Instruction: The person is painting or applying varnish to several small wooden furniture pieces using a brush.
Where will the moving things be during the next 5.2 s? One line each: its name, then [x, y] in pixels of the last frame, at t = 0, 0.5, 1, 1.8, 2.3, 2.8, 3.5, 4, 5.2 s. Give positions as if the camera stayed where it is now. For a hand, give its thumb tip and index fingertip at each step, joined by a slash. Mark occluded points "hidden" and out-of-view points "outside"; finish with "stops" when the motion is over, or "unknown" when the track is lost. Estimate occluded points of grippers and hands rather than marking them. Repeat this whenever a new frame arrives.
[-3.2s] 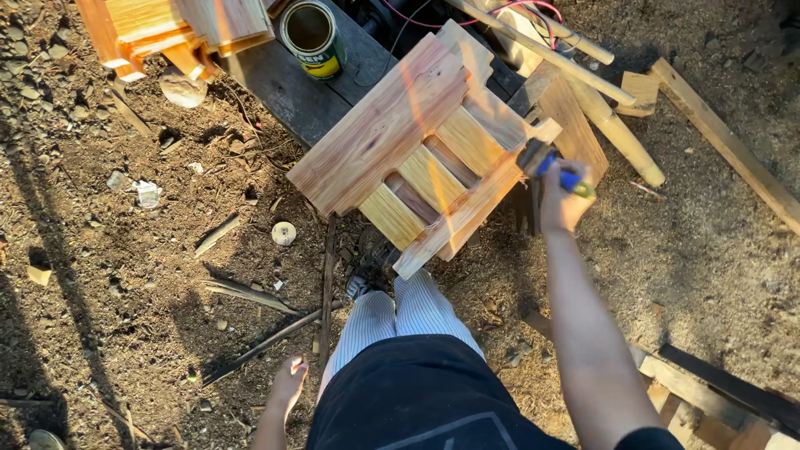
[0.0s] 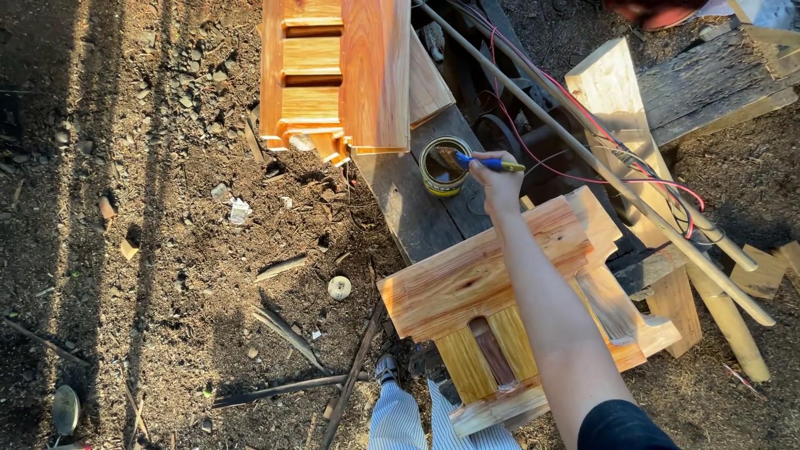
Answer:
blue-handled paintbrush: [468, 160] [477, 161] [536, 229] [488, 411] [510, 419] [471, 439] outside [526, 448] outside
right hand: [472, 161]/[478, 156] [482, 161]/[491, 158] [566, 237]/[552, 234] [497, 407]/[500, 404] [518, 415]/[519, 413] [480, 438]/[480, 440] outside [536, 449]/outside outside

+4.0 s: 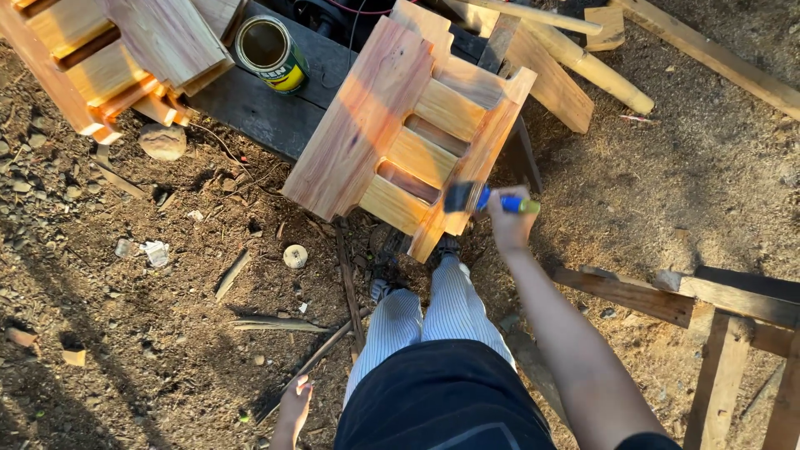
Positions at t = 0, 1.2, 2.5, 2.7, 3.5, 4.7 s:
blue-handled paintbrush: [486, 200] [440, 258] [494, 204] [485, 205] [370, 200] [402, 194]
left hand: [310, 380]/[305, 373] [313, 394]/[309, 385] [325, 381]/[322, 373] [357, 358]/[351, 351] [408, 386]/[402, 381] [377, 376]/[372, 371]
right hand: [493, 194]/[499, 200] [438, 256]/[443, 259] [487, 203]/[494, 210] [485, 198]/[492, 202] [371, 209]/[375, 205] [394, 196]/[402, 191]

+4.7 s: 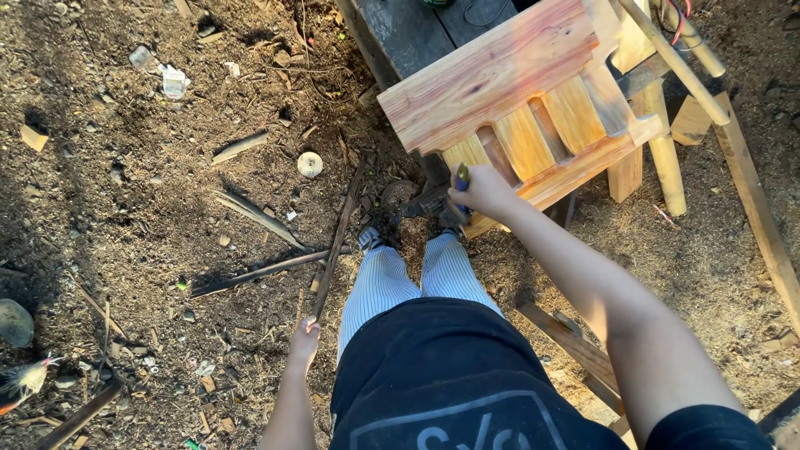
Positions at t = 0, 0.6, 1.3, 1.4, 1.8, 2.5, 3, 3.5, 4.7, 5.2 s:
blue-handled paintbrush: [460, 194] [547, 156] [563, 170] [555, 166] [513, 146] [433, 166] [427, 181] [418, 226] [392, 205] [413, 205]
slotted wooden furniture panel: [522, 112] [522, 112] [507, 121] [503, 119] [499, 107] [504, 101] [527, 144] stops
left hand: [317, 324]/[314, 315] [355, 283]/[358, 280] [398, 221]/[431, 220] [391, 223]/[426, 221] [373, 224]/[410, 221] [389, 225]/[410, 224] [318, 285]/[333, 283] [328, 279]/[338, 281] [306, 278]/[313, 282] [298, 288]/[304, 292]
right hand: [451, 191]/[462, 191] [545, 142]/[559, 138] [565, 154]/[577, 152] [555, 150]/[568, 149] [509, 134]/[521, 135] [429, 170]/[433, 164] [422, 197]/[421, 194] [405, 244]/[416, 234] [390, 239]/[390, 234] [403, 235]/[401, 232]

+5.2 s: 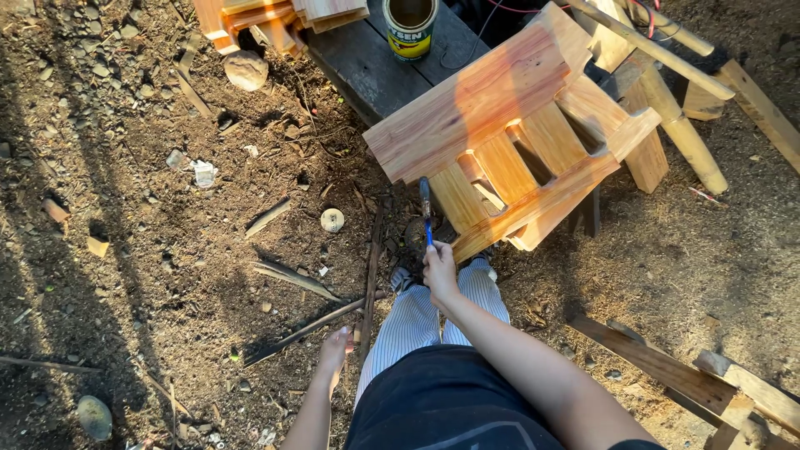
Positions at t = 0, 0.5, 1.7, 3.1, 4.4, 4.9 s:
blue-handled paintbrush: [428, 219] [433, 208] [679, 159] outside [627, 152] [604, 153]
slotted wooden furniture panel: [510, 131] [510, 131] [505, 134] [561, 111] [627, 69] [618, 75]
left hand: [346, 326]/[352, 330] [370, 309]/[375, 312] [418, 243]/[434, 242] [445, 258]/[434, 231] [490, 152]/[496, 122] [490, 153]/[497, 127]
right hand: [426, 248]/[424, 246] [450, 229]/[449, 214] [660, 191]/[648, 205] outside [673, 165]/[672, 146] [648, 126]/[645, 124]

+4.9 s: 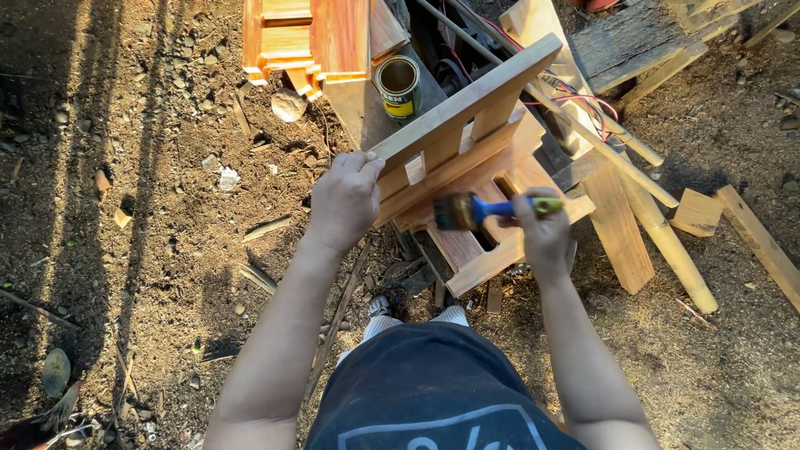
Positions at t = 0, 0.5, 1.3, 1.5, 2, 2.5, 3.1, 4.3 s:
blue-handled paintbrush: [488, 210] [443, 182] [437, 182] [443, 180] [441, 189] [442, 194] [447, 191] [505, 176]
right hand: [522, 195]/[524, 194] [446, 182]/[456, 174] [440, 183]/[447, 175] [438, 184]/[444, 175] [438, 196]/[442, 187] [445, 201]/[449, 193] [447, 205]/[451, 196] [511, 186]/[520, 181]

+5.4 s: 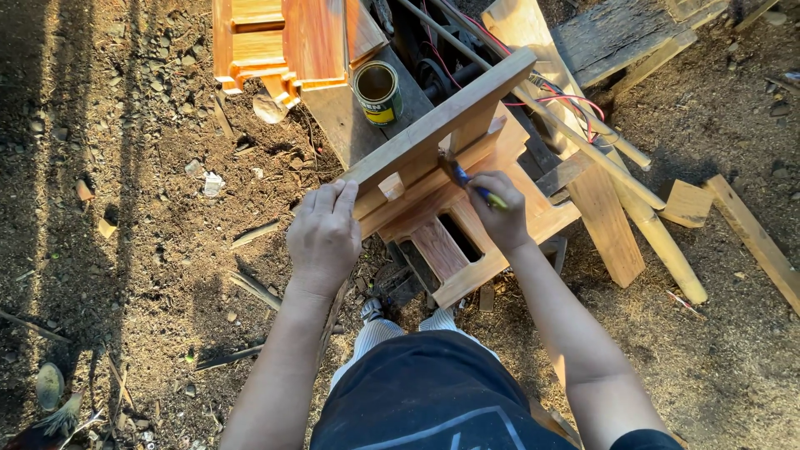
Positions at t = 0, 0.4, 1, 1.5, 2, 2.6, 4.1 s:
blue-handled paintbrush: [466, 179] [476, 172] [473, 172] [473, 178] [500, 187] [545, 135] [521, 170]
slotted wooden furniture panel: [435, 148] [437, 150] [437, 152] [438, 151] [437, 157] [433, 164] [444, 159]
left hand: [348, 211]/[349, 181] [349, 217]/[349, 186] [348, 219]/[348, 195] [342, 219]/[342, 197] [341, 225]/[341, 203] [340, 232]/[338, 206] [355, 229]/[358, 192]
right hand: [472, 188]/[476, 180] [475, 183]/[480, 176] [472, 181]/[477, 175] [480, 188]/[485, 182] [505, 197]/[507, 193] [549, 143]/[554, 136] [528, 171]/[534, 177]

